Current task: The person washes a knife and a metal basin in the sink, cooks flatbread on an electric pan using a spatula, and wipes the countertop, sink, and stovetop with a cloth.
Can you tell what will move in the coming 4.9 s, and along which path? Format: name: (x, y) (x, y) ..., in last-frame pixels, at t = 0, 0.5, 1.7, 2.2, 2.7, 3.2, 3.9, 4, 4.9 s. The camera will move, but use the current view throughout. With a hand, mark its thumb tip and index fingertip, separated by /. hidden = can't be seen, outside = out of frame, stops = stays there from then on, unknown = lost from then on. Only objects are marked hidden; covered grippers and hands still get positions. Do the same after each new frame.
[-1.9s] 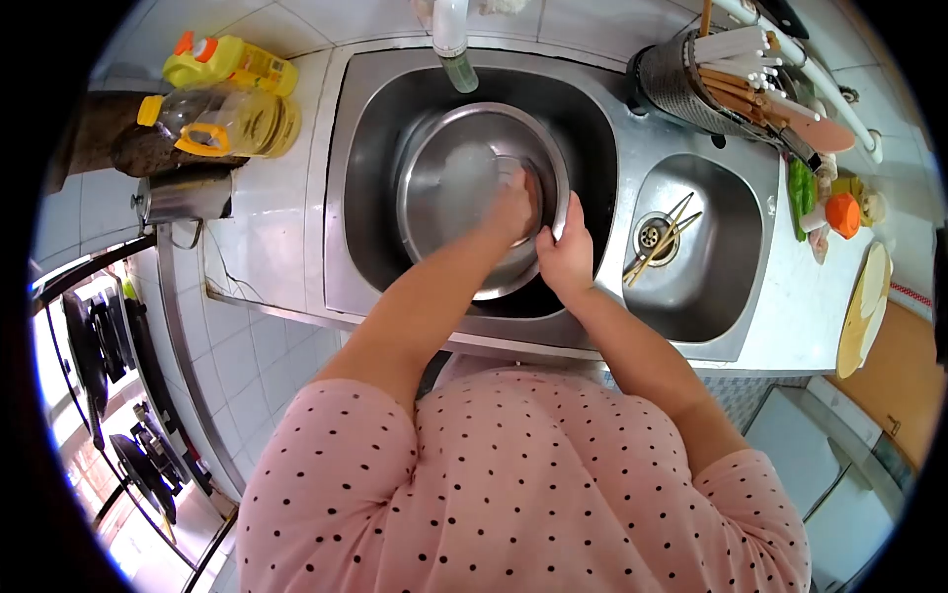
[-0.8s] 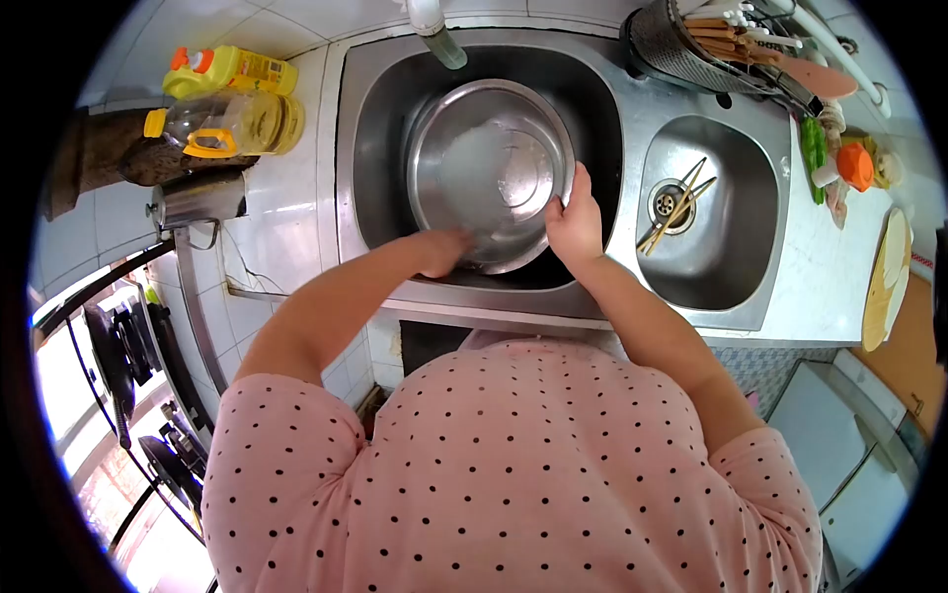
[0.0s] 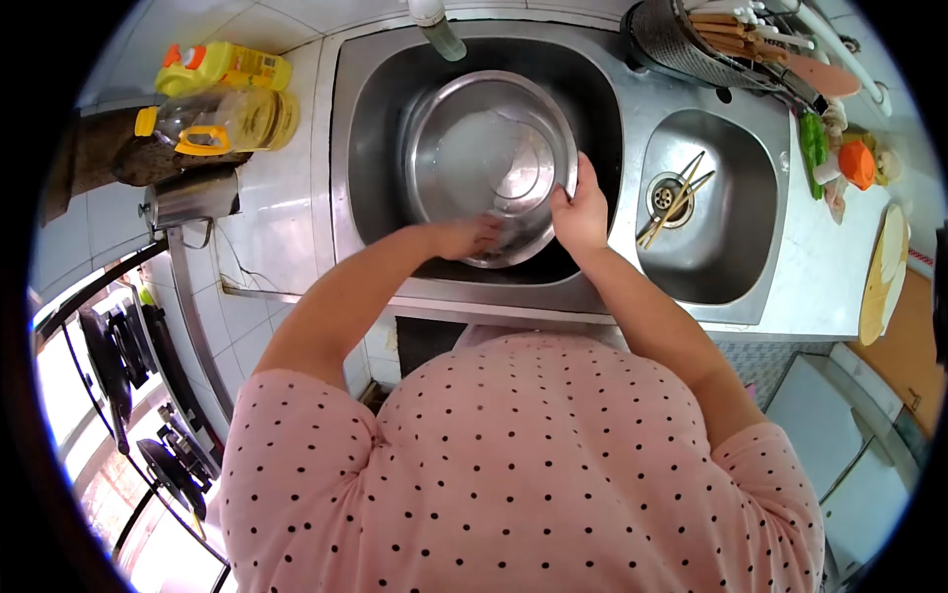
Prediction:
small grey scrubbing cloth: (501, 233) (503, 246) (435, 97) (535, 223) (473, 224) (566, 106) (547, 115) (557, 120) (511, 123)
left hand: (494, 252)/(503, 235) (484, 268)/(494, 250) (439, 143)/(457, 120) (529, 246)/(532, 234) (462, 228)/(468, 226) (557, 119)/(555, 110) (552, 119)/(543, 111) (559, 130)/(552, 123) (509, 151)/(516, 133)
right hand: (560, 185)/(577, 150) (567, 168)/(580, 143) (559, 197)/(570, 180) (564, 197)/(575, 179) (565, 195)/(572, 175) (556, 198)/(568, 156) (551, 198)/(563, 167) (554, 201)/(567, 170) (553, 198)/(569, 163)

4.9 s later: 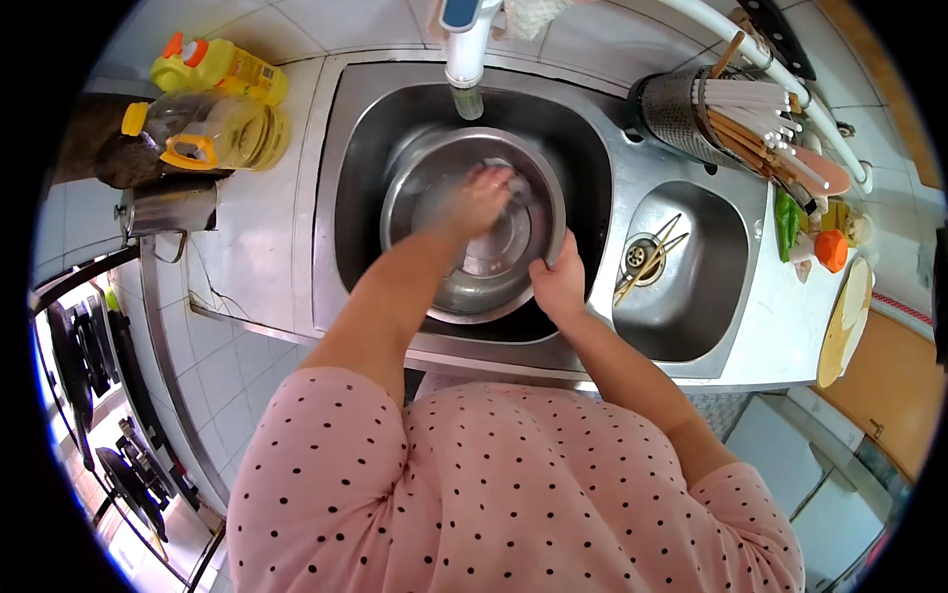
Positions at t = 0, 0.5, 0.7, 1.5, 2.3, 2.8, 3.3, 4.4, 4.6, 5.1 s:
small grey scrubbing cloth: (501, 175) (519, 214) (458, 196) (387, 246) (408, 239) (446, 203) (467, 133) hidden hidden hidden
blue and white faucet handle: (459, 12) (459, 12) (459, 12) (459, 12) (459, 12) (459, 12) outside outside stops
left hand: (495, 203)/(505, 185) (519, 234)/(525, 209) (455, 224)/(456, 199) (379, 229)/(383, 228) (399, 225)/(407, 222) (425, 172)/(441, 170) (455, 96)/(461, 95) (502, 122)/(501, 96) (485, 95)/(488, 99) (490, 90)/(494, 104)
right hand: (536, 258)/(556, 224) (538, 256)/(555, 220) (541, 256)/(557, 221) (514, 286)/(465, 270) (543, 228)/(549, 183) (533, 194)/(576, 137) (454, 12)/outside (517, 97)/(486, 88) (494, 108)/(449, 104) (508, 98)/(478, 93)

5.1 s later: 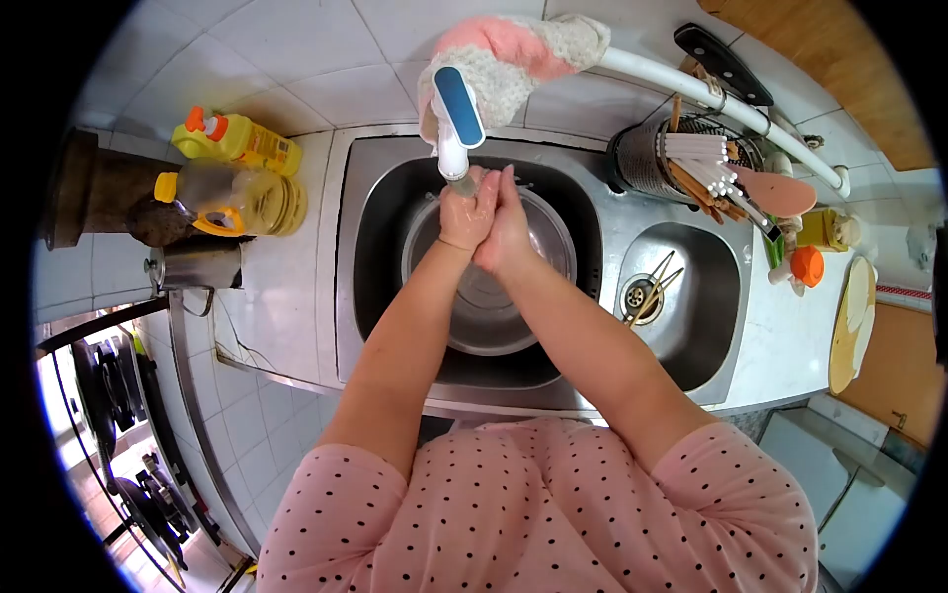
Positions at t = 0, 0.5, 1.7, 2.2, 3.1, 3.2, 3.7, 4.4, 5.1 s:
small grey scrubbing cloth: hidden (489, 223) (472, 258) (480, 242) (488, 215) (483, 242) (486, 271) (489, 301) (536, 266)
left hand: (481, 164)/(485, 176) (475, 194)/(481, 184) (442, 162)/(444, 143) (407, 173)/(428, 159) (486, 199)/(487, 184) (475, 211)/(470, 192) (477, 210)/(482, 200) (487, 320)/(500, 311) (547, 271)/(543, 256)
right hand: (497, 169)/(471, 166) (472, 170)/(460, 185) (485, 212)/(468, 225) (492, 196)/(461, 201) (499, 170)/(485, 177) (479, 177)/(476, 181) (458, 230)/(449, 204) (538, 227)/(542, 198) (534, 215)/(541, 200)

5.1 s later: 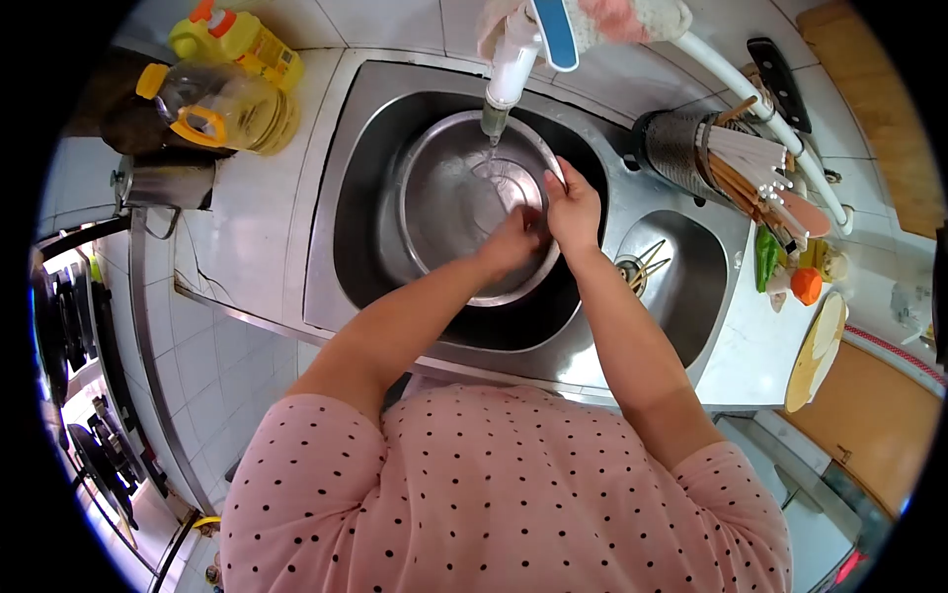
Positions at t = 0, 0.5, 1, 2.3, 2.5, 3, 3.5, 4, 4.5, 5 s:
round metal basin: (481, 208) (473, 209) (479, 212) (478, 207) (457, 199) (468, 220) (486, 215) (467, 216) (476, 222) (468, 215)
small grey scrubbing cloth: (533, 227) (423, 220) (520, 253) (499, 245) (475, 231) (468, 215) (373, 89) (377, 99) stops
left hand: (544, 234)/(542, 218) (413, 240)/(424, 228) (523, 268)/(529, 247) (480, 224)/(493, 223) (463, 216)/(469, 205) (445, 184)/(458, 201) (399, 102)/(368, 73) (512, 110)/(516, 126) (485, 139)/(480, 136) (592, 47)/outside
right hand: (546, 173)/(555, 160) (539, 162)/(543, 153) (564, 169)/(549, 166) (517, 209)/(518, 189) (484, 240)/(469, 225) (517, 204)/(519, 183) (568, 189)/(565, 177) (539, 181)/(561, 169) (477, 121)/(447, 120) (540, 222)/(568, 209)

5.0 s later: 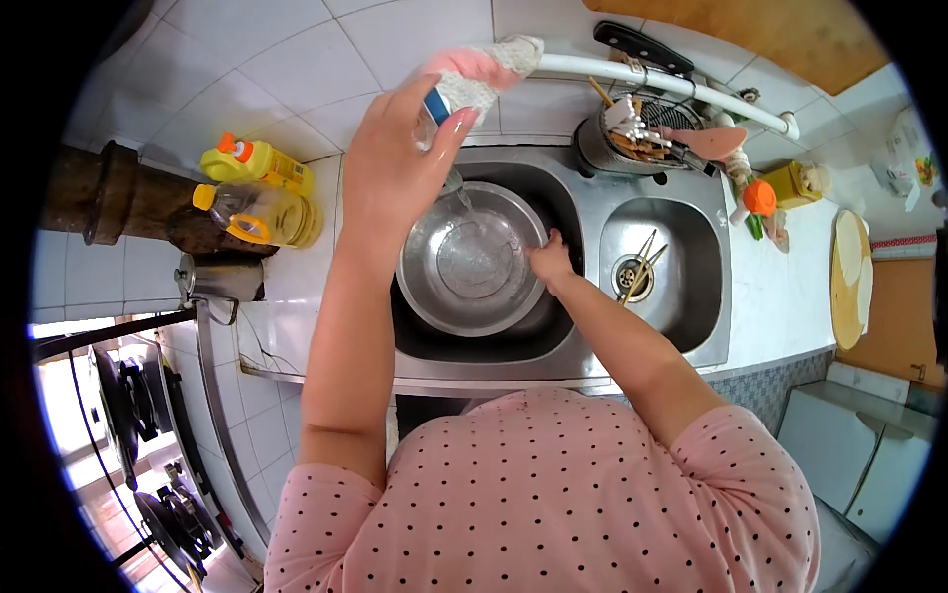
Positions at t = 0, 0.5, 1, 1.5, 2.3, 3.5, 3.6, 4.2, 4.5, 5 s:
round metal basin: (471, 258) (476, 261) (488, 282) (478, 311) (483, 300) (396, 459) (393, 471) (460, 349) (451, 325) hidden
left hand: (451, 114)/(429, 82) (445, 121)/(448, 93) (482, 345)/(474, 307) (455, 308)/(469, 299) (482, 329)/(482, 320) (427, 521)/(423, 515) (436, 519)/(432, 516) (471, 368)/(467, 372) (467, 321)/(461, 317) (453, 405)/(451, 414)
right hand: (530, 246)/(553, 230) (531, 264)/(548, 250) (501, 266)/(513, 269) (462, 233)/(458, 234) (545, 248)/(539, 260) (500, 453)/(489, 434) (491, 422)/(482, 396) (467, 406)/(445, 391) (471, 399)/(444, 388) (474, 405)/(457, 386)

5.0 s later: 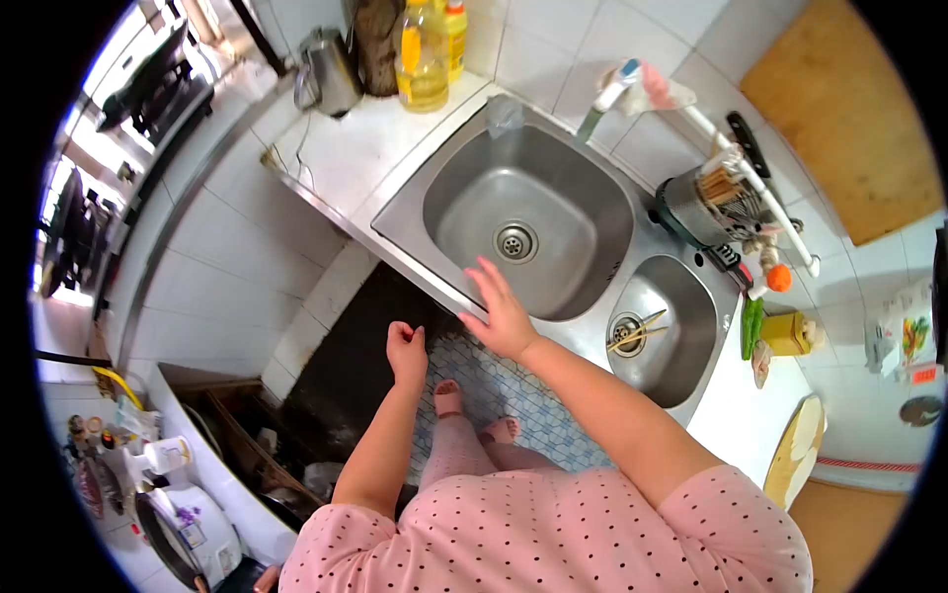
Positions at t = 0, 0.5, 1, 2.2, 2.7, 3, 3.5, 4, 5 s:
pink and white cloth: (655, 89) (655, 89) (655, 94) (425, 192) (570, 360) (612, 275) (582, 365) (684, 426) (720, 457)
left hand: (421, 326)/(414, 331) (534, 199)/(531, 193) (657, 82)/(668, 83) (433, 198)/(441, 169) (555, 380)/(590, 361) (629, 281)/(645, 262) (577, 406)/(608, 397) (693, 456)/(710, 444) (717, 487)/(734, 479)
right hand: (468, 311)/(472, 277) (571, 266)/(573, 251) (586, 223)/(594, 210) (513, 217)/(516, 215) (643, 273)/(639, 271) (679, 355)/(673, 354) (649, 445)/(649, 440) (637, 515)/(637, 508) (707, 509)/(705, 504)

